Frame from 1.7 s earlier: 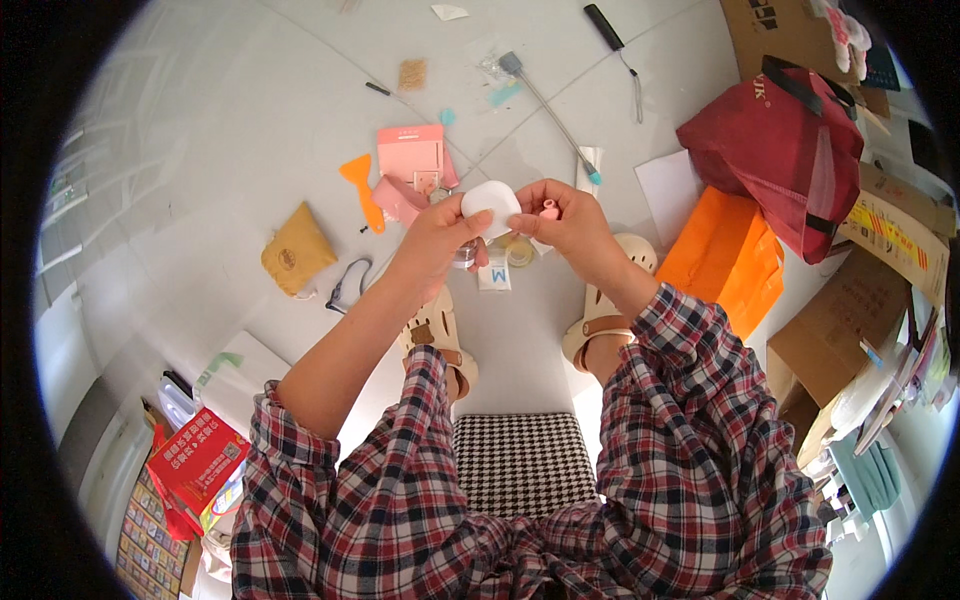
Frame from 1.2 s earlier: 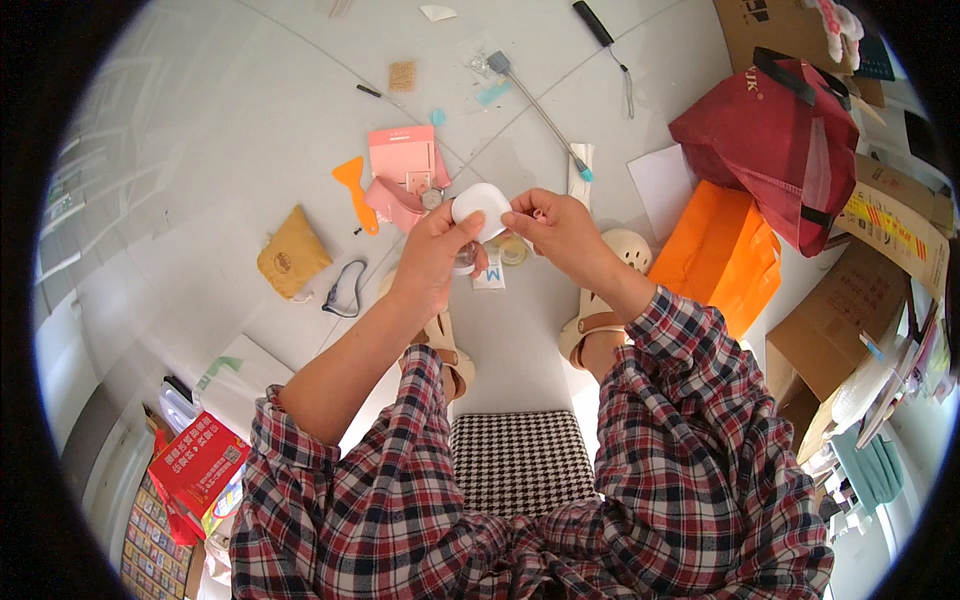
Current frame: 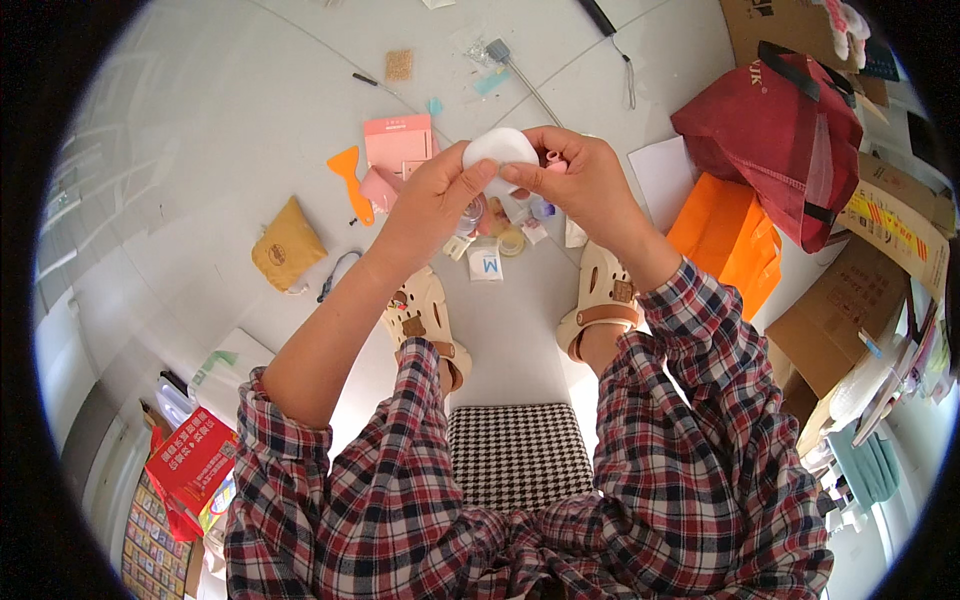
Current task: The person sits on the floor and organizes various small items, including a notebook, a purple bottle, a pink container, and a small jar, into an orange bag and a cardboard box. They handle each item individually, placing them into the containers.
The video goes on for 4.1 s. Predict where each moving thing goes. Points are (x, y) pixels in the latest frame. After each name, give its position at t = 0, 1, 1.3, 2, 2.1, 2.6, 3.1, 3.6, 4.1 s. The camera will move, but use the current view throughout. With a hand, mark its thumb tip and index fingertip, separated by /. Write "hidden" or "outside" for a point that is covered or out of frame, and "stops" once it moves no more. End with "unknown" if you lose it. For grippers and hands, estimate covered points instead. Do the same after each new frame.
white rounded case: (499, 157) (538, 287) stops
small jar with white lid: (466, 225) (425, 254) (433, 257) (431, 262) (436, 259) (461, 275) (422, 271) (401, 255) (429, 244)
small purple bottle: (542, 207) (542, 207) (542, 207) (539, 175) (530, 175) (481, 237) (422, 241) (396, 226) (416, 212)
small pink item with loop: (557, 162) hidden hidden (567, 182) (562, 184) (519, 232) hidden hidden hidden
silver watch face: (430, 187) (430, 187) (430, 187) (430, 187) (430, 187) (430, 187) (430, 187) (432, 190) (518, 151)
small pink pouch: (379, 187) (379, 187) (379, 187) (379, 187) (379, 187) (379, 187) (379, 187) (358, 184) (358, 185)
left hand: (486, 163)/(500, 168) (440, 224)/(445, 232) (442, 228)/(448, 237) (450, 231)/(453, 234) (458, 225)/(461, 228) (481, 235)/(490, 234) (432, 241)/(439, 228) (405, 226)/(405, 206) (438, 214)/(443, 205)
right hand: (510, 176)/(511, 161) (562, 227)/(558, 204) (541, 223)/(540, 200) (541, 191)/(542, 162) (531, 193)/(531, 163) (499, 248)/(489, 224) (485, 194)/(484, 187) (450, 191)/(437, 178) (516, 159)/(521, 143)

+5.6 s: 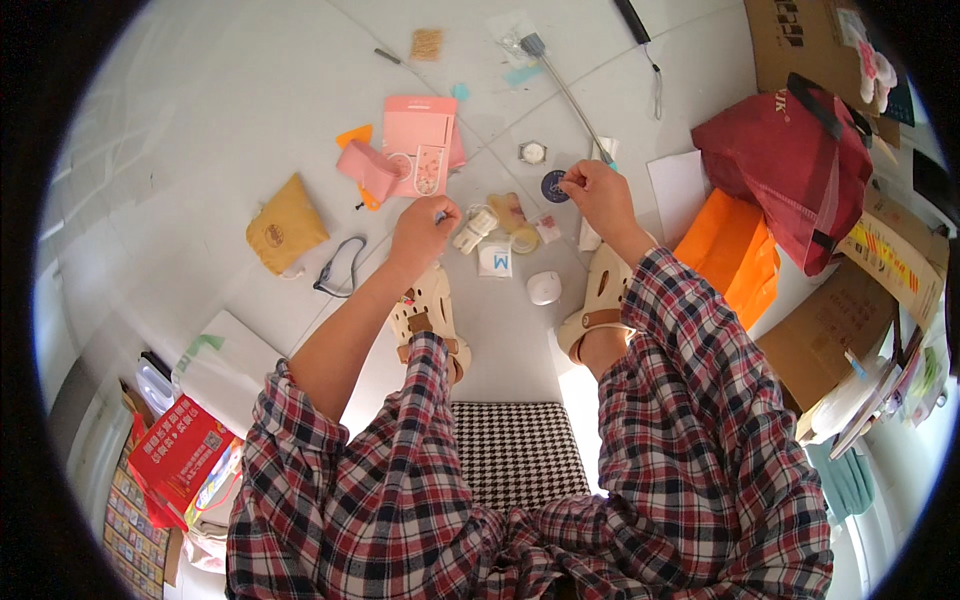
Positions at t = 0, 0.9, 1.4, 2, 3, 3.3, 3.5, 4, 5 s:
small jar with white lid: hidden (462, 269) (418, 249) (429, 256) (464, 282) (463, 275) (463, 271) (462, 260) (462, 260)
small purple bottle: (441, 216) (468, 233) (414, 209) (434, 238) (458, 245) hidden hidden hidden (433, 237)
clear packet of cream pieces: (475, 229) (498, 233) (443, 205) (447, 211) (468, 216) (441, 209) (455, 209) (475, 215) (475, 218)
white packet with blue M: (495, 259) (495, 259) (495, 259) hidden (497, 231) (481, 241) (498, 249) stops
pink card package with floral clips: (418, 145) (418, 145) (418, 145) (418, 145) (418, 145) (418, 145) (418, 145) (413, 147) (476, 167)
left hand: (458, 221)/(453, 220) (498, 243)/(498, 239) (446, 215)/(446, 201) (444, 215)/(450, 216) (455, 217)/(471, 223) (448, 218)/(447, 226) (457, 220)/(447, 227) (466, 238)/(458, 223) (442, 169)/(448, 160)
right hand: (565, 187)/(571, 183) (526, 216)/(515, 195) (520, 211)/(520, 194) (495, 266)/(483, 252) (471, 292)/(460, 264) (478, 258)/(490, 235) (477, 247)/(487, 223) (441, 141)/(454, 104) (552, 162)/(548, 167)

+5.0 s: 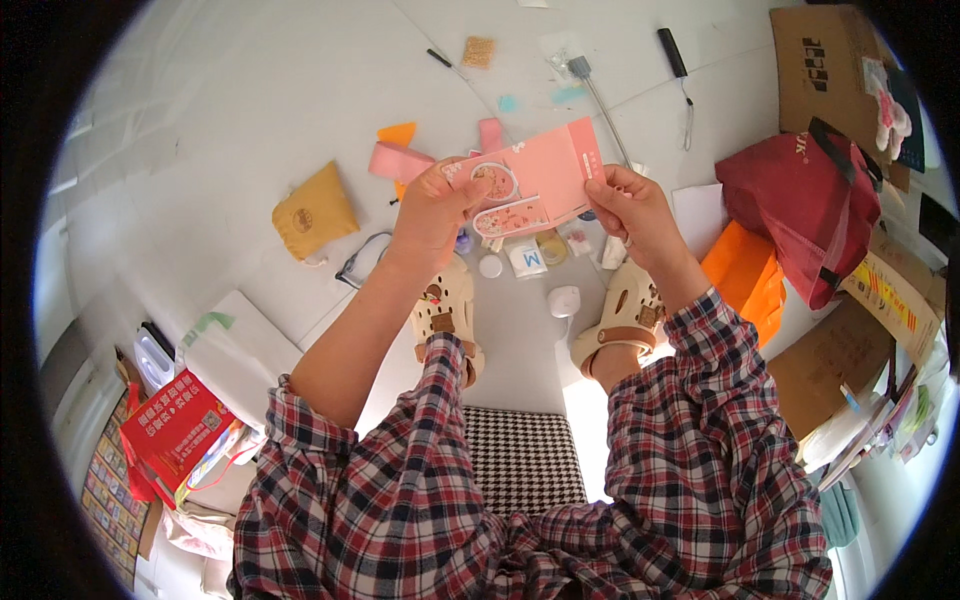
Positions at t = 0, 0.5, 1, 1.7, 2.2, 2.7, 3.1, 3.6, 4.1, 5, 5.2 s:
small pink item with loop: hidden hidden (619, 235) (628, 243) (634, 249) (609, 266) (599, 273) hidden hidden hidden hidden
pink card package with floral clips: (528, 180) (552, 174) (577, 163) (565, 179) (616, 176) (608, 171) (588, 172) (593, 213) (590, 212) (872, 264) (838, 237)
left hand: (484, 176)/(489, 168) (507, 163)/(513, 156) (541, 175)/(533, 170) (552, 180)/(546, 170) (607, 246)/(612, 201) (617, 267)/(596, 157) (592, 262)/(595, 169) (565, 263)/(565, 192) (567, 230)/(566, 214) (609, 260)/(617, 254) (569, 266)/(575, 266)
right hand: (589, 182)/(584, 187) (615, 180)/(609, 187) (577, 231)/(609, 185) (638, 186)/(615, 193) (630, 185)/(613, 186) (611, 196)/(577, 180) (594, 200)/(569, 186) (578, 257)/(577, 255) (572, 274)/(579, 255) (859, 273)/(840, 280) (841, 248)/(829, 250)

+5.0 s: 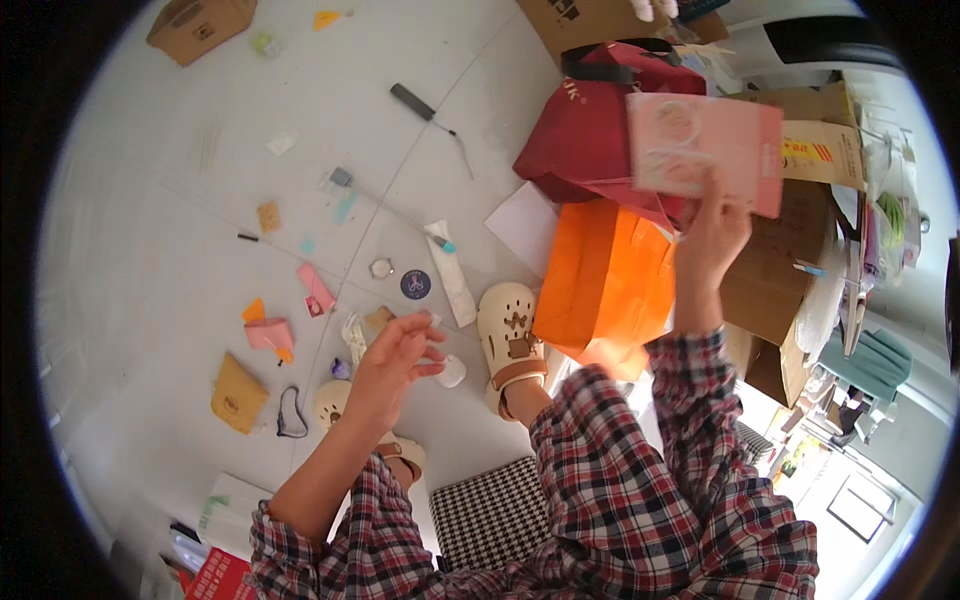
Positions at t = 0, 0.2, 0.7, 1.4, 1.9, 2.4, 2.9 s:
pink card package with floral clips: (705, 151) (683, 142) (673, 134) (673, 134) hidden hidden hidden
left hand: (424, 336)/(436, 322) (409, 353)/(420, 347) (388, 350)/(400, 346) (331, 350)/(333, 345) (292, 355)/(289, 350) (292, 353)/(287, 348) (338, 363)/(334, 353)
right hand: (710, 168)/(691, 191) (698, 149)/(690, 159) (724, 173)/(688, 157) (471, 243)/(466, 235) (400, 259)/(391, 249) (385, 261)/(381, 252) (421, 326)/(413, 310)

